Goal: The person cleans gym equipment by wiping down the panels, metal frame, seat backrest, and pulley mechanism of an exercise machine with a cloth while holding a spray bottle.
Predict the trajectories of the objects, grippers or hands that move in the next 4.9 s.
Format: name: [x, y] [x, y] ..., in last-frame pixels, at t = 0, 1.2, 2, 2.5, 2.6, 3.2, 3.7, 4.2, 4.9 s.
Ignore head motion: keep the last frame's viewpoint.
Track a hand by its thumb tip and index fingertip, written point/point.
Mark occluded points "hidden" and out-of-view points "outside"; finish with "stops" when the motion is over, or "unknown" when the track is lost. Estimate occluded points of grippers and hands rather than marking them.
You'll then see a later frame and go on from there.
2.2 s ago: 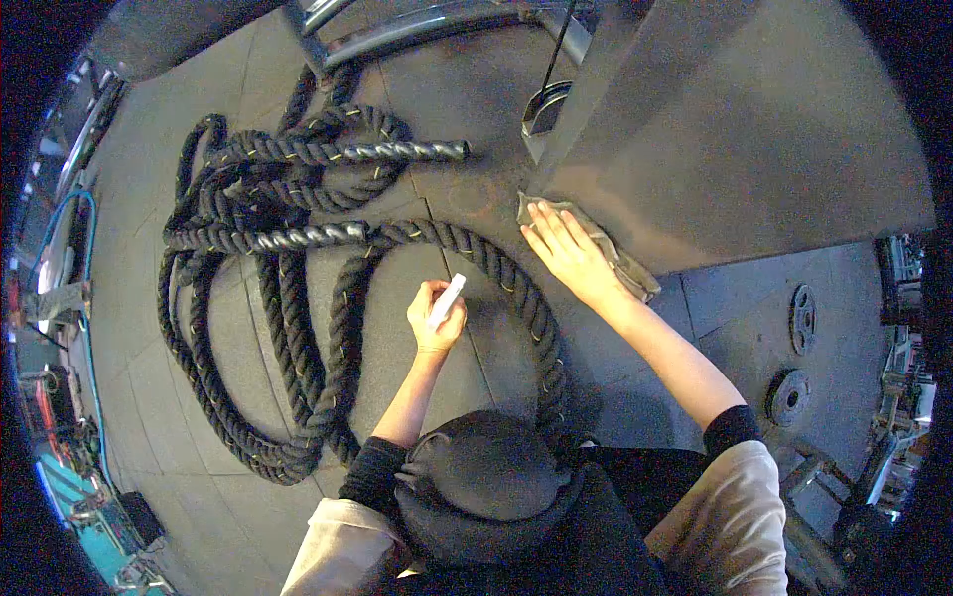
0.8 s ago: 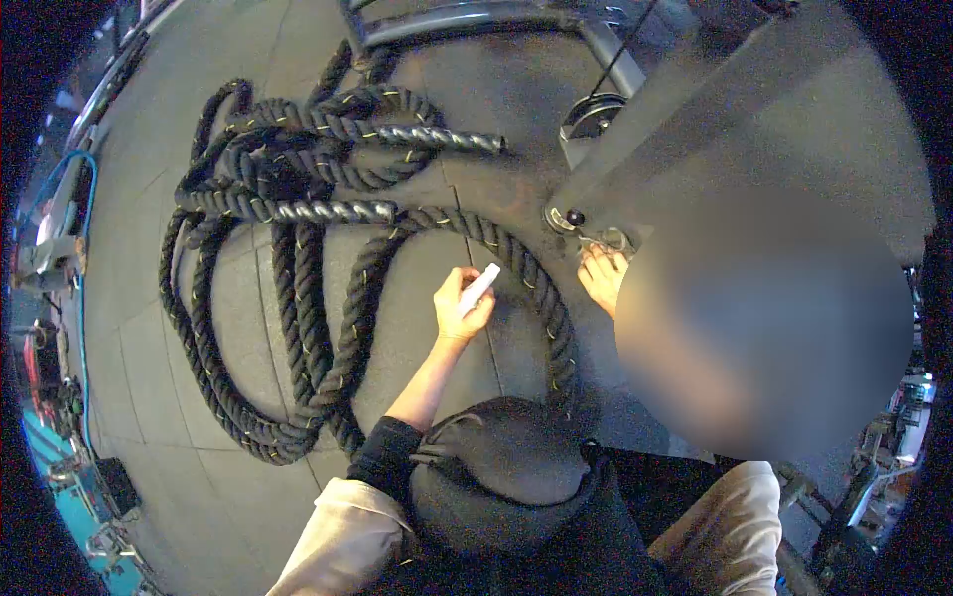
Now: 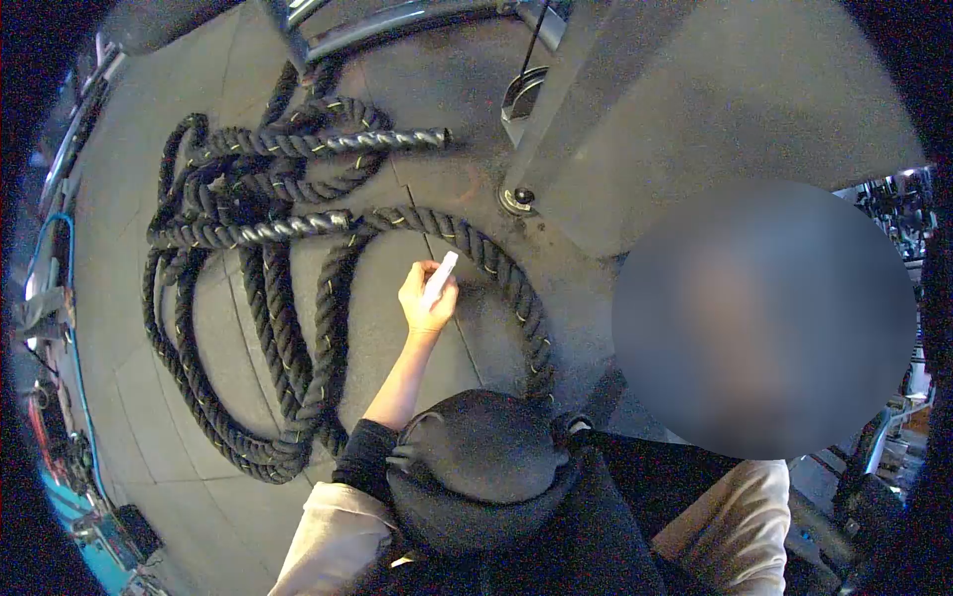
grey-green cleaning cloth: hidden [587, 160] hidden hidden hidden [578, 262] [591, 280] [628, 267] [566, 295]
right hand: [704, 261]/[705, 242] [583, 210]/[568, 179] [644, 288]/[635, 274] [707, 229]/[696, 220] [702, 229]/[690, 220] [631, 261]/[603, 247] [658, 253]/[630, 249] [721, 228]/[705, 218] [617, 259]/[586, 249]

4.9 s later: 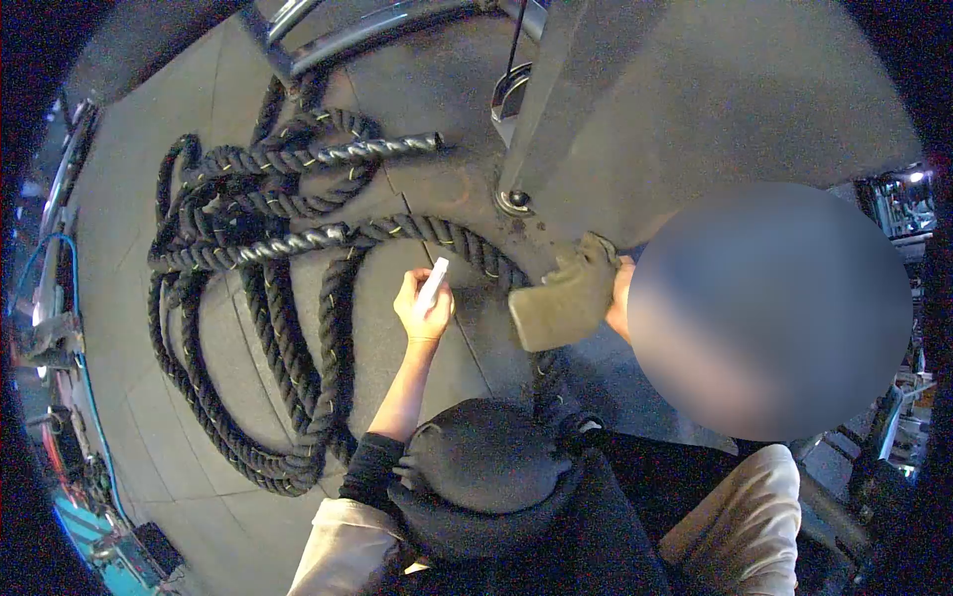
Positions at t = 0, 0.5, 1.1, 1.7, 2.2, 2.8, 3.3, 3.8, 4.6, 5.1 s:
grey-green cleaning cloth: [566, 295] [643, 271] [796, 221] hidden [796, 208] [850, 154] [728, 214] hidden hidden hidden
clear spray bottle with white trigger: [430, 289] [434, 286] [443, 282] [434, 282] [442, 283] [439, 287] [438, 290] [436, 283] [456, 284] [453, 277]
left hand: [442, 282]/[431, 276] [445, 280]/[433, 273] [455, 276]/[444, 271] [439, 269]/[433, 267] [456, 275]/[445, 270] [447, 275]/[441, 269] [443, 281]/[438, 276] [447, 282]/[439, 273] [466, 283]/[456, 272] [458, 275]/[452, 269]
right hand: [616, 256]/[585, 247] [739, 203]/[725, 195] [759, 225]/[791, 221] unknown

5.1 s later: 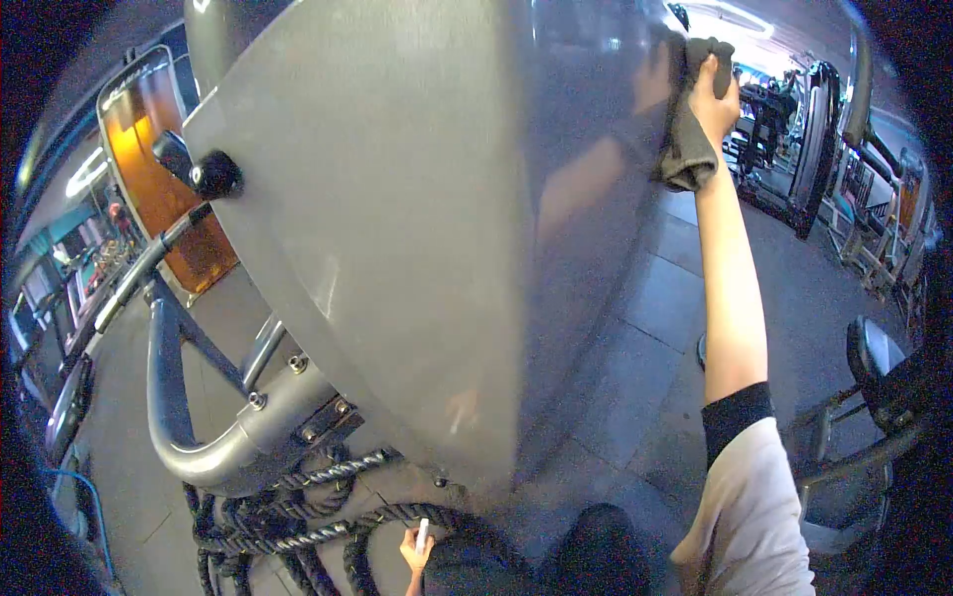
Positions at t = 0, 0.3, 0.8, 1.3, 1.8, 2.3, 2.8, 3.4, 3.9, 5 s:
grey-green cleaning cloth: [689, 119] [652, 102] [673, 81] [676, 121] [602, 254] [683, 127] [646, 268] [660, 232] [546, 358] [657, 156]
clear spray bottle with white trigger: [423, 536] [403, 557] outside outside outside outside outside outside [365, 586] [433, 508]
left hand: [426, 534]/[421, 531] [400, 545]/[400, 549] [381, 595]/[380, 595] outside outside outside outside [373, 593]/[374, 594] [360, 573]/[360, 574] [444, 514]/[438, 499]
right hand: [702, 58]/[709, 64] [667, 38]/[695, 40] [686, 25]/[708, 26] [695, 76]/[710, 82] [595, 274]/[627, 248] [696, 87]/[718, 85] [671, 215]/[689, 207] [682, 175]/[697, 172] [500, 412]/[506, 418] [667, 135]/[703, 118]

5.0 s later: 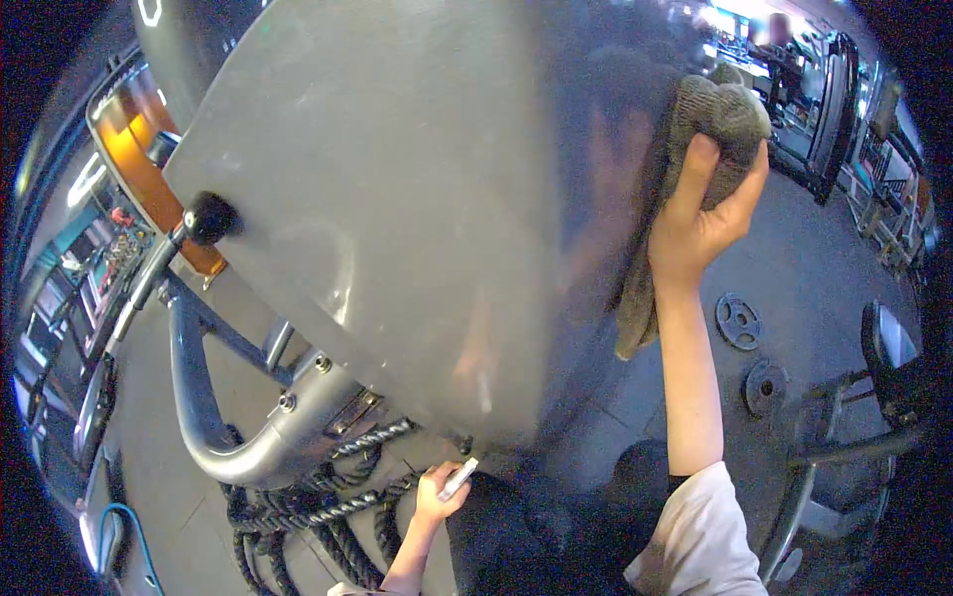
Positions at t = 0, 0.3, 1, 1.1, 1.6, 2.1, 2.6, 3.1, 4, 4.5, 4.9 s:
grey-green cleaning cloth: [685, 156] [707, 126] [729, 63] [724, 56] [690, 114] [671, 198] [658, 250] [698, 145] [681, 219] [574, 390] [615, 326]
clear spray bottle with white trigger: [457, 480] [476, 466] [525, 483] [536, 470] [627, 441] [653, 405] [668, 406] [675, 430] [689, 447] [661, 493] [671, 489]
left hand: [468, 485]/[462, 470] [490, 471]/[480, 456] [536, 481]/[530, 470] [553, 472]/[544, 458] [638, 435]/[634, 428] [665, 401]/[659, 392] [679, 402]/[669, 395] [683, 422]/[675, 417] [696, 439]/[692, 431] [663, 486]/[654, 481] [679, 474]/[668, 471]
right hand: [699, 139]/[737, 116] [680, 125]/[724, 90] [718, 37]/[739, 21] [726, 28]/[745, 16] [703, 63]/[716, 58] [655, 211]/[689, 176] [632, 328]/[647, 338] [709, 115]/[723, 106] [669, 224]/[685, 206] [542, 457]/[536, 467] [597, 365]/[605, 365]

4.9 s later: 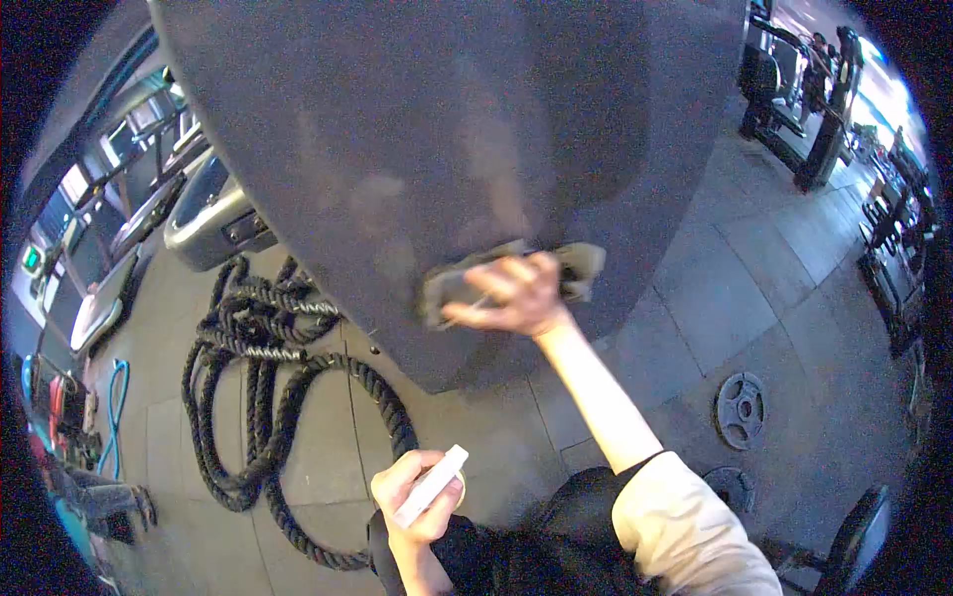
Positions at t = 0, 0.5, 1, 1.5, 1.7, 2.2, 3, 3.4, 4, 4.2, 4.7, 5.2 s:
grey-green cleaning cloth: [506, 268] [651, 258] [618, 239] [433, 308] [451, 344] [478, 374] [394, 267] [488, 376] [468, 220] [597, 162] [514, 348] [540, 271]
clear spray bottle with white trigger: [433, 487] [450, 486] [446, 500] [447, 508] [442, 506] [430, 509] [436, 505] [445, 503] [454, 498] [467, 491] [488, 496] [481, 512]
left hand: [457, 481]/[449, 466] [470, 481]/[463, 462] [469, 502]/[459, 476] [469, 517]/[459, 485] [471, 515]/[458, 483] [456, 517]/[442, 488] [457, 508]/[449, 485] [467, 503]/[459, 481] [470, 497]/[464, 476] [484, 491]/[478, 470] [504, 496]/[499, 471] [502, 512]/[494, 491]
right hand: [471, 303]/[459, 296] [688, 230]/[708, 237] [641, 210]/[673, 212] [370, 341]/[344, 346] [404, 379]/[379, 382] [444, 404]/[425, 407] [359, 319]/[330, 315] [457, 406]/[444, 409] [479, 237]/[472, 231] [592, 148]/[614, 131] [505, 371]/[495, 369] [555, 280]/[553, 272]

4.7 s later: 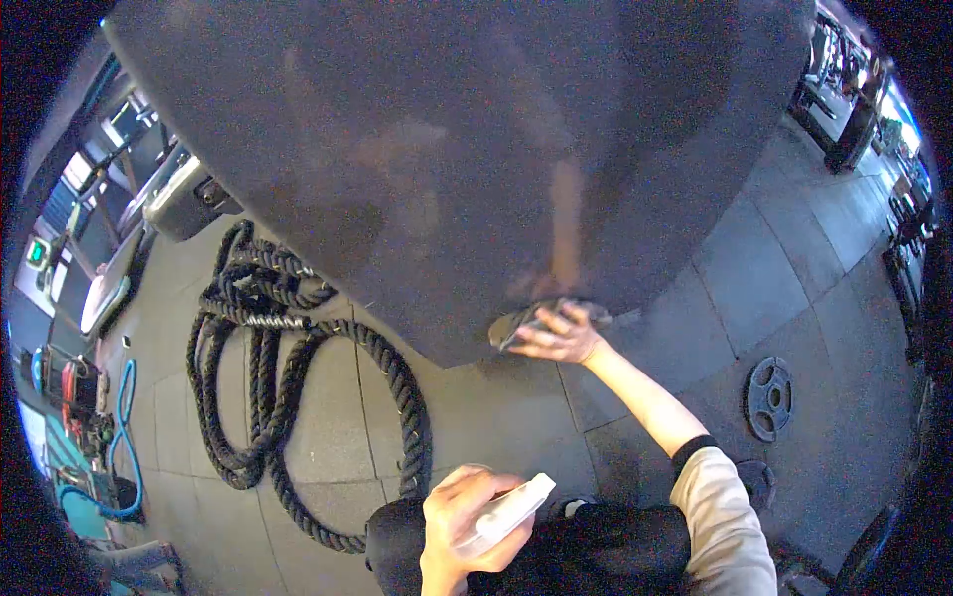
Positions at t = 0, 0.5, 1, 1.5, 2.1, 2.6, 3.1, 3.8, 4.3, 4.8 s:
grey-green cleaning cloth: [539, 319] [582, 228] [690, 252] [590, 318] [632, 316] [572, 357] [469, 382] [481, 373] [490, 366] [492, 381]
clear spray bottle with white trigger: [505, 516] [496, 536] [489, 535] [480, 533] [485, 518] [406, 525] [386, 518] [396, 542] [386, 530] [331, 509]
left hand: [524, 514]/[521, 486] [521, 536]/[513, 511] [517, 535]/[514, 509] [512, 536]/[497, 514] [517, 523]/[506, 499] [427, 523]/[413, 510] [403, 515]/[397, 510] [421, 540]/[413, 522] [412, 530]/[398, 515] [300, 546]/[290, 510]
right hand: [528, 346]/[516, 344] [599, 240]/[601, 229] [703, 238]/[735, 239] [601, 312]/[639, 323] [666, 296]/[665, 300] [596, 327]/[571, 314] [478, 359]/[457, 359] [557, 347]/[580, 337] [453, 388]/[458, 378] [573, 374]/[589, 353]

